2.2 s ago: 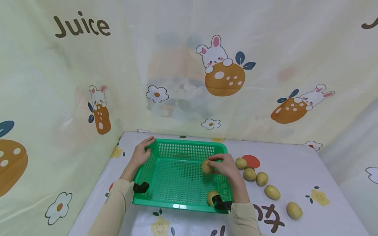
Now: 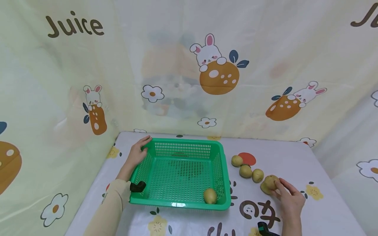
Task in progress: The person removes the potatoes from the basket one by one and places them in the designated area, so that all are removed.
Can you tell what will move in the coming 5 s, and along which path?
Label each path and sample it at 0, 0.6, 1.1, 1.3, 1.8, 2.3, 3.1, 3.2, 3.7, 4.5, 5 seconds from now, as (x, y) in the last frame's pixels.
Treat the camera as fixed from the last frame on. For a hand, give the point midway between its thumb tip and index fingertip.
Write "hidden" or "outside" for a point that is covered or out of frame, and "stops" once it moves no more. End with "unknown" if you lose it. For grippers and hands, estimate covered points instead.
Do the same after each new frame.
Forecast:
brownish potato: (272, 182) (281, 184) (285, 177) (286, 177) (282, 179) (280, 181) stops
right hand: (279, 176) (288, 178) (292, 172) (293, 172) (290, 172) (287, 174) (288, 167) (286, 165) (267, 156) (238, 146) (224, 148)

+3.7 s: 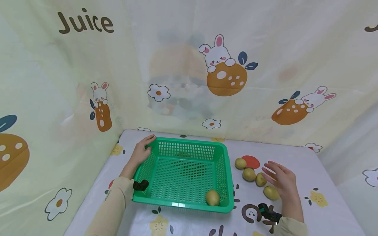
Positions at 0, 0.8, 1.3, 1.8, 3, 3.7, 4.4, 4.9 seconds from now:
right hand: (272, 159) (243, 148) (229, 150) (213, 160) (209, 188) (210, 195) (209, 196) (206, 193)

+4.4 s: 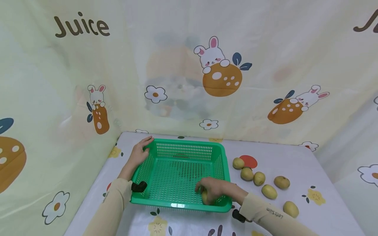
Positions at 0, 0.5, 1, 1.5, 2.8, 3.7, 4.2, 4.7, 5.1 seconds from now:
yellow potato: (207, 197) (204, 195) (203, 190) (207, 183) (231, 166) (258, 166) (280, 172) (290, 179) (294, 183)
right hand: (207, 196) (204, 193) (203, 187) (207, 178) (234, 159) (262, 158) (283, 163) (293, 170) (296, 174)

